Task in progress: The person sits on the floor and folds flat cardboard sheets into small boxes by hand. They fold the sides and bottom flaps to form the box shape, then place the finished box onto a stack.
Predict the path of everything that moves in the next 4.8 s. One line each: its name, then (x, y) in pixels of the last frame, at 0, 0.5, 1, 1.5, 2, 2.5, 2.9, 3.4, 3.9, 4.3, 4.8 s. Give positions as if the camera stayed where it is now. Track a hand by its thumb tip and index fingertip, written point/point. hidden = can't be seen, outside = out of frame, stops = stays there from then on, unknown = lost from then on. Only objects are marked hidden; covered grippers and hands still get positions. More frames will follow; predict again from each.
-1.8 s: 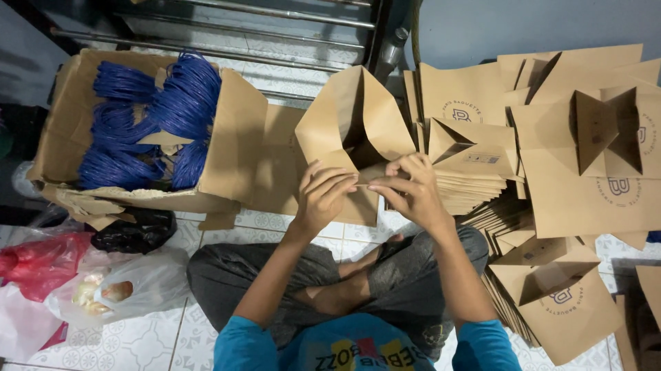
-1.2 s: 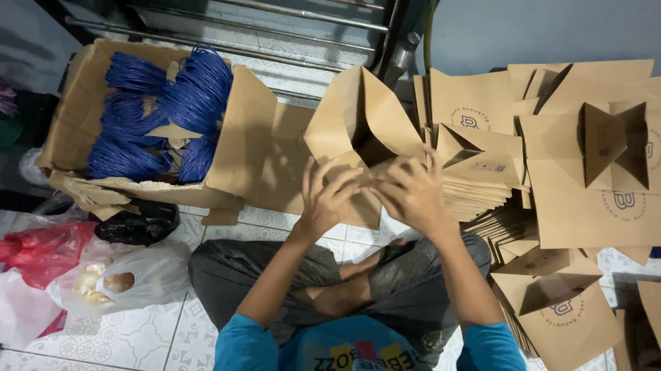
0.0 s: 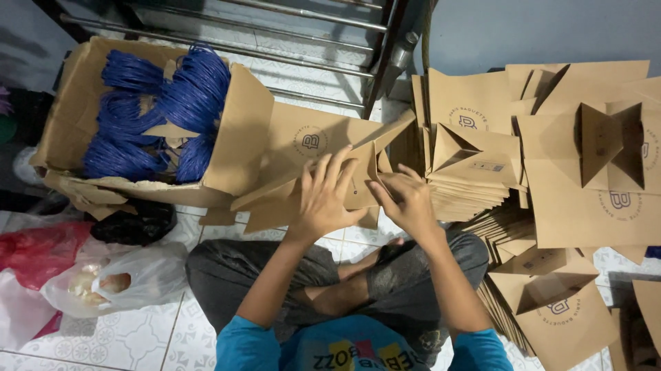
brown paper bag with blue logo: (339, 173) (339, 183) (333, 189) (340, 196) (360, 134) (348, 168) (338, 180) (332, 188) (329, 189) (330, 202) (329, 206)
left hand: (364, 204)/(358, 161) (365, 207)/(359, 163) (357, 187)/(362, 171) (358, 190)/(362, 178) (355, 241)/(368, 198) (353, 201)/(353, 164) (360, 206)/(356, 161) (356, 209)/(353, 165) (361, 212)/(353, 167) (356, 193)/(359, 175) (362, 193)/(357, 192)
right hand: (370, 185)/(373, 181) (371, 188)/(370, 182) (364, 201)/(375, 177) (377, 192)/(368, 189) (437, 140)/(433, 133) (449, 136)/(431, 129) (373, 184)/(377, 180) (376, 186)/(372, 178) (371, 193)/(370, 180) (361, 196)/(364, 170) (373, 192)/(371, 193)

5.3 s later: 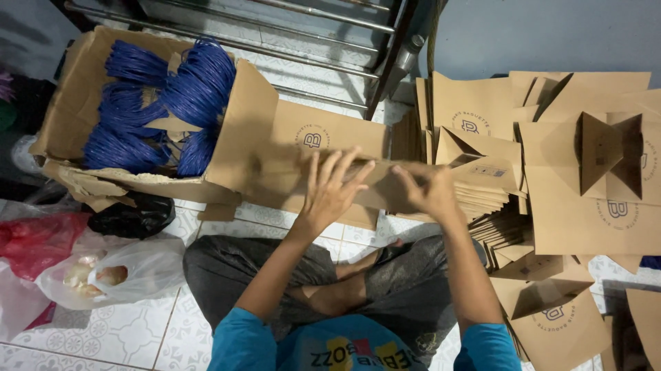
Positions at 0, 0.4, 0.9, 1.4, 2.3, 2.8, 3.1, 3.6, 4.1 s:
brown paper bag with blue logo: (351, 181) (366, 126) (340, 147) (318, 165) (320, 165) (322, 160) (319, 158) (323, 167) (348, 177)
left hand: (367, 183)/(367, 164) (332, 186)/(314, 169) (318, 177)/(328, 175) (304, 197)/(304, 178) (309, 183)/(297, 166) (310, 179)/(302, 165) (310, 176)/(307, 163) (298, 146)/(288, 148) (308, 165)/(307, 166)
right hand: (395, 172)/(393, 173) (425, 163)/(428, 161) (322, 228)/(319, 208) (340, 206)/(339, 193) (308, 184)/(299, 168) (285, 144)/(281, 133) (292, 134)/(285, 122) (345, 140)/(358, 130) (408, 158)/(404, 154)

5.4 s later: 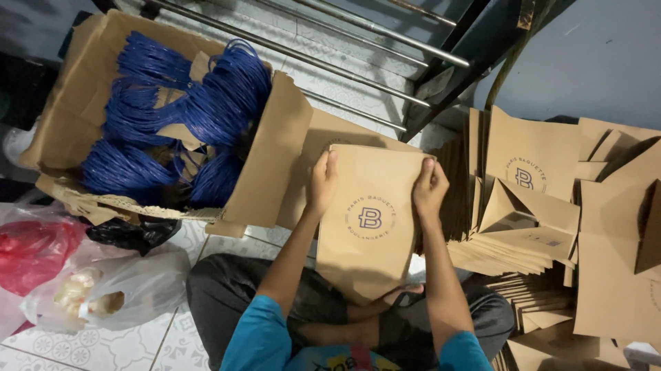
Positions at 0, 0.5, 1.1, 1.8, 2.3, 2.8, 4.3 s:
brown paper bag with blue logo: (370, 220) (364, 208) (358, 185) stops
left hand: (333, 152)/(334, 152) (317, 143)/(320, 144) (320, 170)/(321, 171) (351, 191)/(347, 173) (338, 201)/(343, 184) (322, 228)/(330, 215) (334, 206)/(333, 195)
right hand: (431, 160)/(420, 170) (415, 159)/(409, 171) (396, 171)/(394, 174) (360, 181)/(365, 166) (362, 220)/(359, 200) (370, 237)/(366, 221) (367, 213)/(368, 192)

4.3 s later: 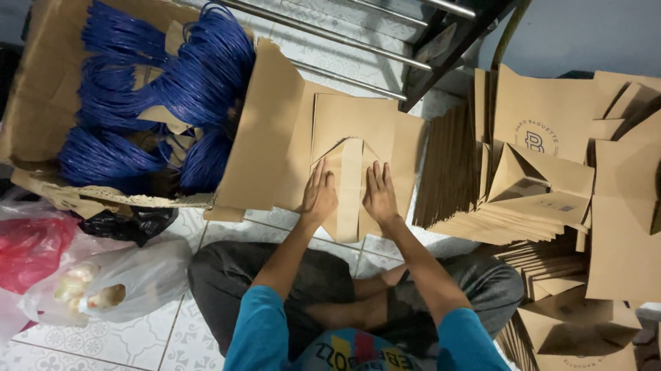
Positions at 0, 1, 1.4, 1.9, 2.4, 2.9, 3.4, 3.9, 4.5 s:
left hand: (332, 183)/(330, 172) (344, 179)/(334, 162) (335, 168)/(339, 155) (329, 171)/(328, 170) (324, 191)/(330, 180) (325, 183)/(326, 178) (340, 194)/(337, 181) (344, 223)/(344, 204) (332, 211)/(327, 208)
right hand: (368, 188)/(368, 167) (362, 171)/(361, 146) (362, 168)/(362, 139) (371, 176)/(366, 172) (333, 192)/(326, 177) (380, 181)/(380, 175) (362, 198)/(383, 178) (345, 223)/(349, 203) (369, 218)/(370, 213)

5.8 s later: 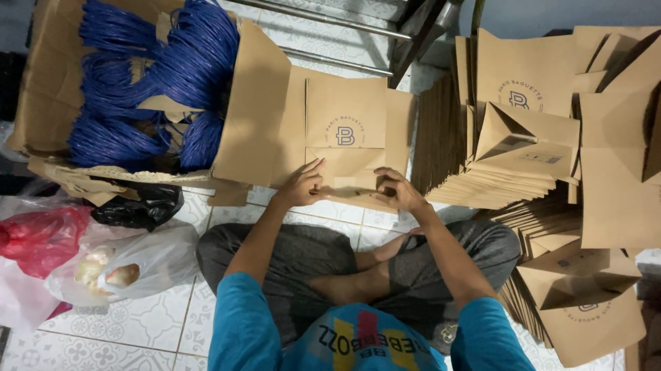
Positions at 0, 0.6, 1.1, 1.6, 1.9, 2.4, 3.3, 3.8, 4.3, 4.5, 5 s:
brown paper bag with blue logo: (346, 139) (345, 136) (343, 135) (343, 134) (344, 135) (343, 133) (354, 160) (546, 105) outside (542, 101) (504, 119)
left hand: (331, 198)/(313, 190) (328, 182)/(328, 171) (334, 186)/(330, 172) (305, 182)/(316, 177) (314, 176)/(321, 171) (329, 160)/(323, 160) (344, 190)/(311, 170) (450, 155)/(440, 118) (516, 148)/(499, 138) (505, 156)/(486, 109) (482, 162)/(481, 141)
right hand: (372, 197)/(379, 191) (368, 185)/(373, 169) (341, 190)/(359, 155) (372, 186)/(367, 166) (363, 174)/(369, 166) (352, 163)/(369, 167) (365, 188)/(390, 156) (554, 170)/(655, 140) outside (542, 143)/(599, 109) (494, 154)/(499, 139)

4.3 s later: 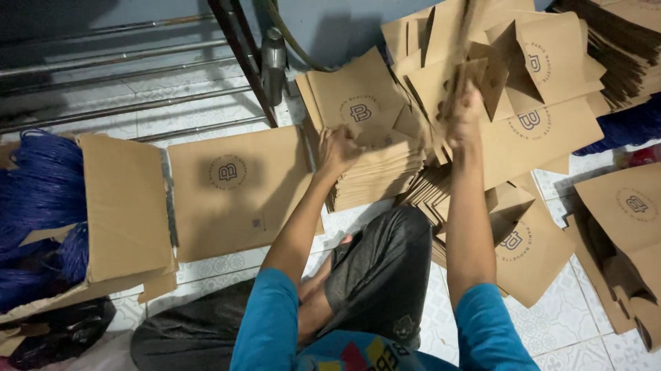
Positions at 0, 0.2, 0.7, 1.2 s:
brown paper bag with blue logo: (465, 62) (365, 97) (353, 121) (348, 117)
left hand: (366, 141)/(353, 138) (363, 151)/(328, 121) (351, 162)/(344, 145) (348, 162)/(340, 144)
right hand: (460, 89)/(455, 86) (384, 129)/(411, 85) (362, 151)/(363, 136) (356, 160)/(352, 147)

